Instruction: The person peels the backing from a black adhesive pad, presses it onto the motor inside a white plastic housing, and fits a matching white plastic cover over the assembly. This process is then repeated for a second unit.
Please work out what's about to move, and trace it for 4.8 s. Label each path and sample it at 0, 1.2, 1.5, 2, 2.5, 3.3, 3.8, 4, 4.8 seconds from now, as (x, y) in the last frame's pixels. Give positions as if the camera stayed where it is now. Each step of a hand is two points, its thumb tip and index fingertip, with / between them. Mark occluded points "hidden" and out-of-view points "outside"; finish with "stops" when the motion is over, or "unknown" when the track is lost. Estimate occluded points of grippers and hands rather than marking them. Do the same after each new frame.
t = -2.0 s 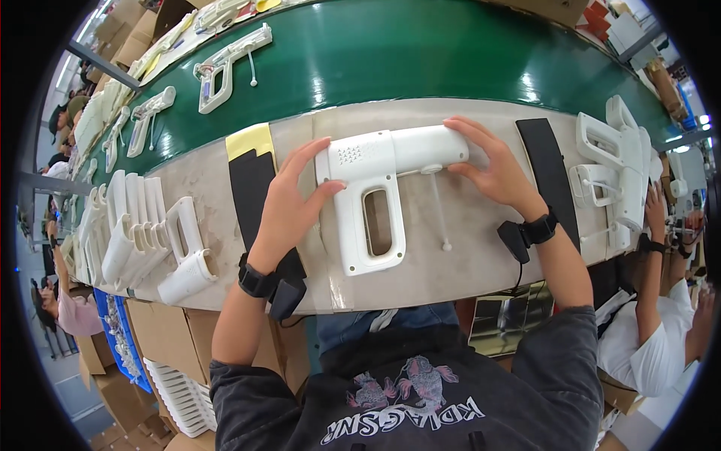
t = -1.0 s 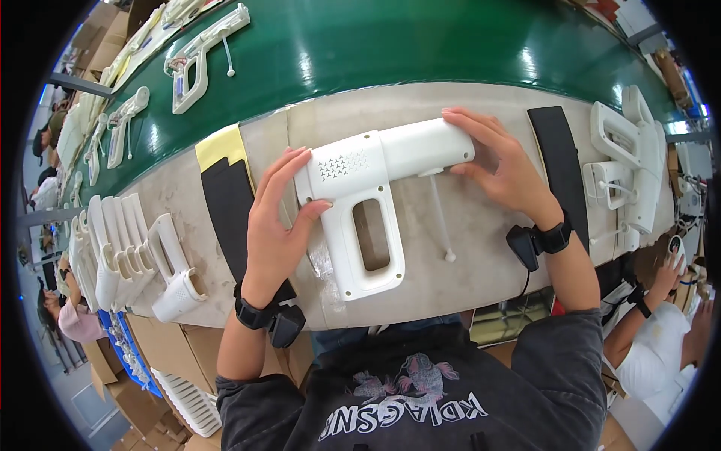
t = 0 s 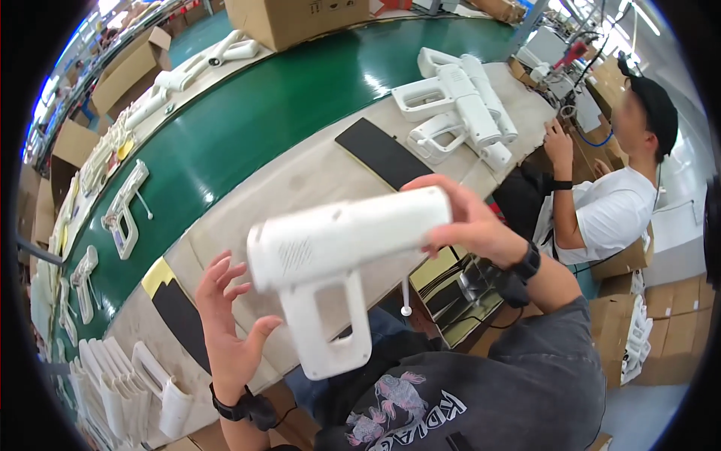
assembled white plastic spray gun: (338, 248) (510, 96) hidden hidden hidden hidden hidden hidden hidden
white housing with motor and battery: (124, 205) (124, 205) (124, 205) (132, 190) (133, 184) (235, 282) stops
black adhesive pad sheet with yellow backing: (180, 316) (180, 316) (180, 316) (180, 316) (180, 316) (180, 316) (190, 337) (215, 370) (292, 388)
left hand: (280, 316)/(225, 264) (197, 345)/(186, 324) (173, 268)/(157, 256) (155, 208)/(124, 229) (148, 208)/(122, 224) (284, 338)/(235, 337) (206, 344)/(183, 341) (246, 389)/(207, 362) (312, 403)/(296, 375)
right hand: (438, 233)/(410, 185) (510, 140)/(512, 142) (492, 171)/(491, 160) (358, 254)/(353, 250) (358, 256)/(353, 253) (358, 254)/(353, 251) (358, 253)/(354, 251) (341, 285)/(330, 280) (300, 375)/(285, 367)

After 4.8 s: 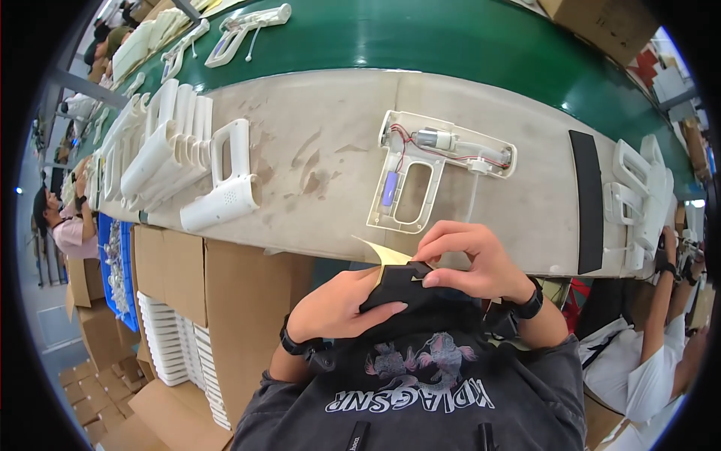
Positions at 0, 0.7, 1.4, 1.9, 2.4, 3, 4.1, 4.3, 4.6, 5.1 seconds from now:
white plastic cover: (224, 194) (224, 194) (224, 194) (224, 194) (224, 194) (224, 194) (444, 195) (457, 196) (448, 139) (443, 144)
black adhesive pad sheet with yellow backing: (394, 282) (380, 269) (394, 294) (378, 326) (373, 301) (305, 120) stops
small black adhesive pad: (419, 269) (442, 135) (441, 134) (441, 134) (441, 134) (441, 134) (441, 134) (441, 134) hidden hidden
small black adhesive pad: hidden (362, 251) (389, 275) (405, 192) (395, 185) (398, 184) hidden hidden hidden hidden
left hand: (398, 310)/(406, 273) (381, 291)/(385, 256) (395, 311)/(399, 285) (358, 343)/(379, 320) (360, 314)/(375, 282) (249, 136)/(218, 119) (385, 283)/(417, 281) (385, 261)/(406, 264) (363, 147)/(399, 120) (392, 139)/(401, 106)
right hand: (426, 279)/(417, 261) (445, 146)/(454, 129) (403, 283)/(391, 262) (417, 202)/(403, 187) (409, 191)/(392, 179) (495, 201)/(476, 195) (519, 200)/(515, 146) (516, 220)/(518, 160) (500, 177)/(517, 124) (489, 178)/(504, 129)

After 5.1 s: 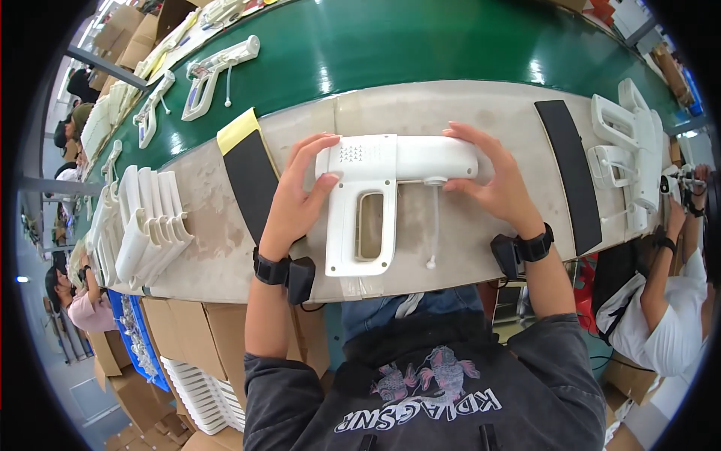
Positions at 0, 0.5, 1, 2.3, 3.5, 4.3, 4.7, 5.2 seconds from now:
white housing with motor and battery: (388, 176) (390, 173) (394, 170) (434, 244) (514, 285) (532, 256) (522, 145) (533, 166)
white plastic cover: (388, 167) (392, 171) (393, 162) (414, 264) (484, 289) (470, 237) (524, 163) (530, 170)
left hand: (337, 176)/(336, 139) (349, 189)/(344, 150) (346, 177)/(343, 138) (353, 278)/(339, 203) (472, 298)/(493, 232) (482, 238)/(474, 179) outside/(573, 439) unknown
right hand: (450, 185)/(453, 128) (458, 175)/(448, 139) (452, 167)/(451, 134) (475, 304)/(500, 239) (478, 320)/(518, 249) (478, 202)/(494, 196) (600, 88)/(580, 93) (600, 144)/(581, 155)

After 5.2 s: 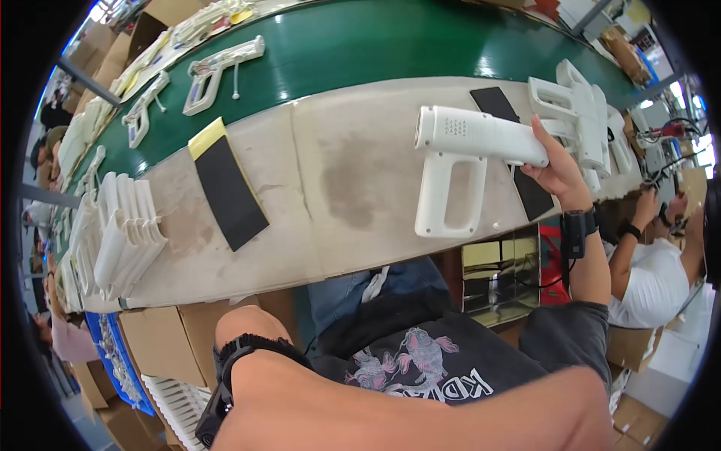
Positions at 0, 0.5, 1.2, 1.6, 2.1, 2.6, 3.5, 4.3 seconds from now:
white housing with motor and battery: (473, 142) (558, 132) (631, 142) (627, 142) (602, 136) hidden hidden hidden
white housing with motor and battery: (219, 67) (219, 67) (219, 67) (219, 67) (219, 67) (219, 67) (244, 53) (325, 158)
white plastic cover: (471, 147) (554, 136) (627, 144) (623, 143) (599, 136) hidden hidden hidden
left hand: outside outside (596, 443)/(578, 443) (507, 301)/(512, 303) (451, 271)/(456, 271) (389, 194)/(398, 200) (244, 82)/(209, 79) (326, 225)/(272, 200)
right hand: (534, 115)/(519, 129) (616, 152)/(595, 143) (651, 189)/(638, 180) (645, 183)/(632, 179) (619, 159)/(609, 158) (598, 189)/(599, 183) (458, 170)/(455, 166) (461, 169)/(457, 165)

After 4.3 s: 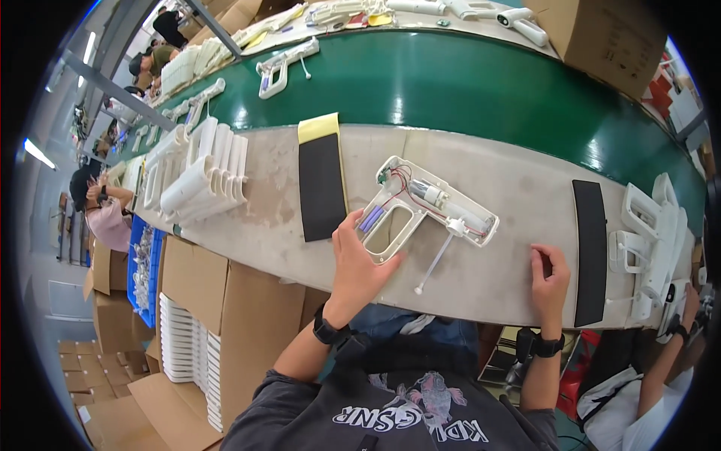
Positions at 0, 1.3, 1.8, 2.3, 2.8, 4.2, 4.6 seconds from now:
white housing with motor and battery: (425, 204) (407, 215) stops
black adhesive pad sheet with yellow backing: (321, 178) (372, 293) (383, 305) (377, 305) (385, 324) (375, 294) (378, 318)
small black adhesive pad: hidden hidden hidden hidden (398, 311) (418, 199) (418, 199)
small black adhesive pad: hidden hidden hidden hidden hidden (379, 280) (369, 309)
left hand: (400, 256)/(361, 213) (368, 327)/(385, 291) (372, 339)/(391, 306) (374, 333)/(388, 293) (376, 349)/(389, 325) (365, 326)/(373, 286) (369, 343)/(382, 314)
right hand: (537, 254)/(535, 248) (411, 284)/(402, 268) (424, 283)/(417, 271) (410, 303)/(398, 278) (417, 323)/(406, 304) (409, 256)/(403, 234) (392, 320)/(378, 299)

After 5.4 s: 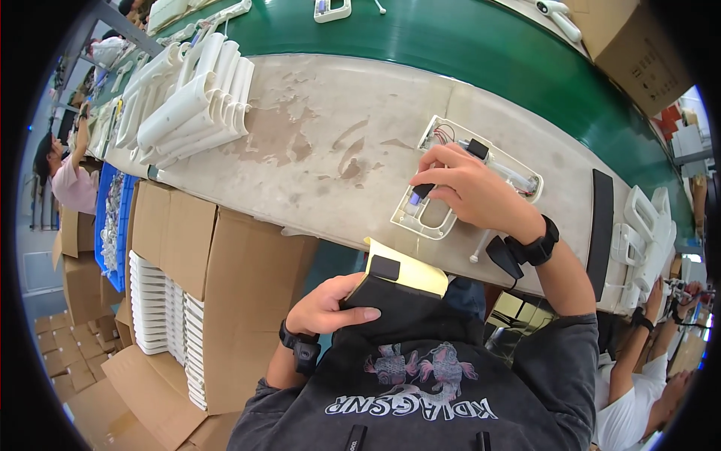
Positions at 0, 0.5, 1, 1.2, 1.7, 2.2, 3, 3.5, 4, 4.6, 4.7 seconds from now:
white plastic cover: (172, 113) (172, 113) (172, 113) (172, 113) (169, 104) (156, 100) (465, 269) (505, 179) (493, 161) stops
black adhesive pad sheet with yellow backing: (397, 288) (321, 178) (354, 129) stops
left hand: (375, 317)/(391, 282) (306, 184)/(287, 120) (289, 113)/(289, 97) (232, 108)/(219, 84) (194, 118)/(189, 78) (196, 112)/(199, 73) (432, 335)/(467, 335) (448, 194)/(490, 155) (439, 164)/(472, 120) stops
right hand: (436, 195)/(416, 184) (454, 211)/(422, 199) (468, 212)/(437, 199) (485, 207)/(453, 195) (525, 228)/(511, 220) (508, 235)/(492, 229) (526, 209)/(480, 204) (536, 212)/(540, 152) (508, 200)/(532, 149) (513, 207)/(530, 164) (511, 206)/(527, 164)

